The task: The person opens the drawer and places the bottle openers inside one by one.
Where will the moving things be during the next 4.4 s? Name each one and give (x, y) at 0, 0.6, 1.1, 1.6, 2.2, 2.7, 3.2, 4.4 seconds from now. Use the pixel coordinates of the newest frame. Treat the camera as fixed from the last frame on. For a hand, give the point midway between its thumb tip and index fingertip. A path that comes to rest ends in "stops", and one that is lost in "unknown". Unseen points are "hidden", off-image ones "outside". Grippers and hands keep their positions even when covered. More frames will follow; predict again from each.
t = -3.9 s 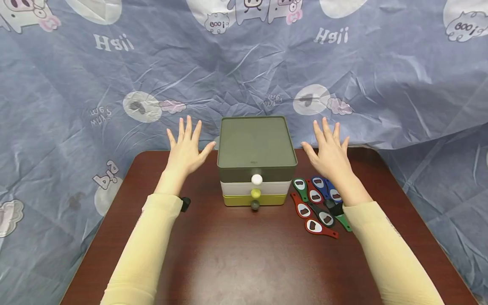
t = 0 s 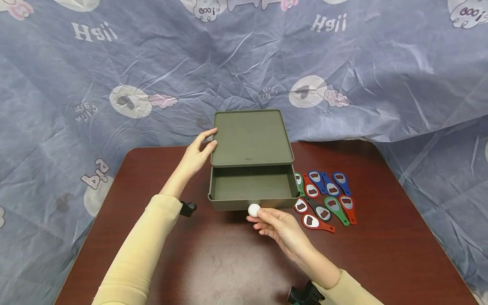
red bottle opener: (348, 208) (348, 208) (348, 208) (348, 209) (348, 207) (347, 198) (323, 162) (256, 194)
right hand: (259, 213) (291, 214) (345, 194) (355, 201) (356, 203) (357, 193) (334, 157) (261, 192)

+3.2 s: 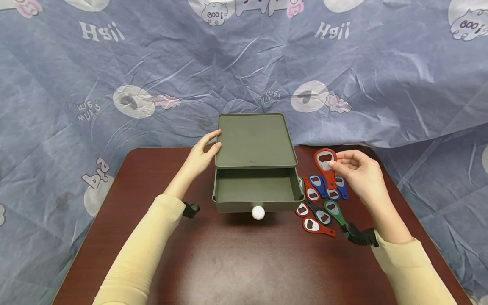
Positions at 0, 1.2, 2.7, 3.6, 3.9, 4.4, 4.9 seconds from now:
red bottle opener: (327, 166) (260, 196) stops
green bottle opener: (335, 212) (335, 212) (335, 212) (335, 212) (335, 212) (337, 211) (334, 178)
right hand: (337, 161) (265, 195) (335, 183) (343, 211) (345, 213) (346, 212) (342, 180)

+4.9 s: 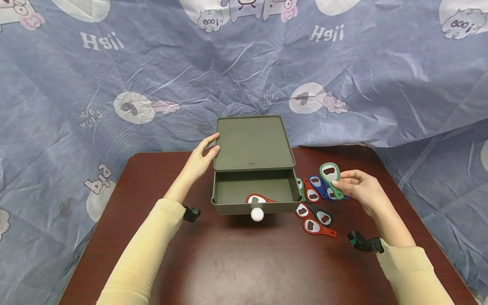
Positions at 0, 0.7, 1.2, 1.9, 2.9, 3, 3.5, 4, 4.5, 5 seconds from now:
green bottle opener: (332, 179) (284, 165) (263, 189) (261, 195) stops
right hand: (341, 181) (294, 166) (272, 187) (268, 194) (304, 169) (311, 170) (326, 197) (325, 212) (327, 215) (329, 215)

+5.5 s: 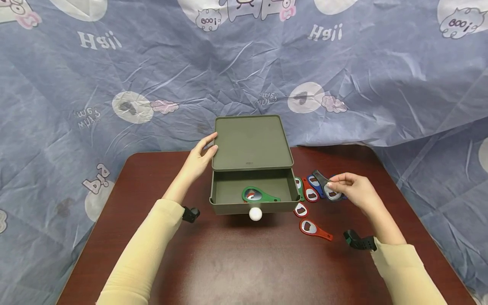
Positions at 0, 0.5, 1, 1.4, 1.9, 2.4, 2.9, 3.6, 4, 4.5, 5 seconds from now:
black bottle opener: (328, 186) (307, 163) (269, 179) (264, 190) stops
red bottle opener: (313, 230) (313, 230) (313, 230) (313, 230) (313, 230) (313, 230) (313, 230) (313, 230) (313, 230) (314, 230) (317, 203)
right hand: (334, 183) (312, 159) (275, 176) (269, 187) (269, 188) (283, 179) (313, 187) (317, 224) (317, 231) (320, 230) (326, 203)

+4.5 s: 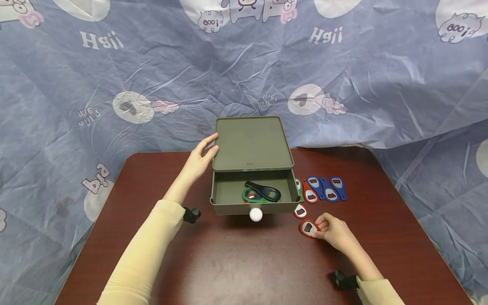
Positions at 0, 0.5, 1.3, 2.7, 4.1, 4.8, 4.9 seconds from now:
red bottle opener: (313, 230) (317, 204) (285, 164) (240, 198) (241, 198) (241, 193) (240, 190)
right hand: (320, 231) (325, 204) (294, 164) (250, 192) (261, 225) (255, 217) (256, 214)

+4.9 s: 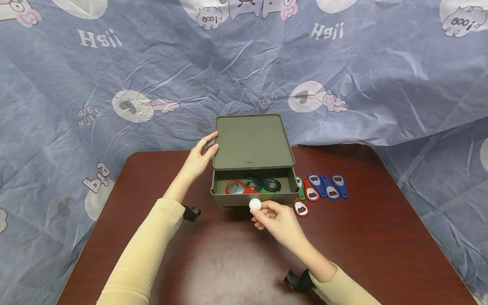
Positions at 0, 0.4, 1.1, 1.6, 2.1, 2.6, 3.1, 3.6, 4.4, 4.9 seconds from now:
olive green drawer with white knob: (255, 191) (254, 182) (254, 175) stops
white drawer with yellow knob: hidden (252, 190) (252, 190) (252, 190) (252, 189) (253, 191) (253, 199) (254, 205) stops
green bottle opener: (258, 188) (262, 178) hidden hidden hidden hidden hidden hidden hidden hidden
red bottle opener: (241, 189) (247, 178) hidden hidden hidden hidden hidden hidden hidden hidden
right hand: (257, 212) (257, 197) (257, 187) (260, 202) (257, 197) (256, 199) (258, 214) (258, 224) (260, 231) (285, 233)

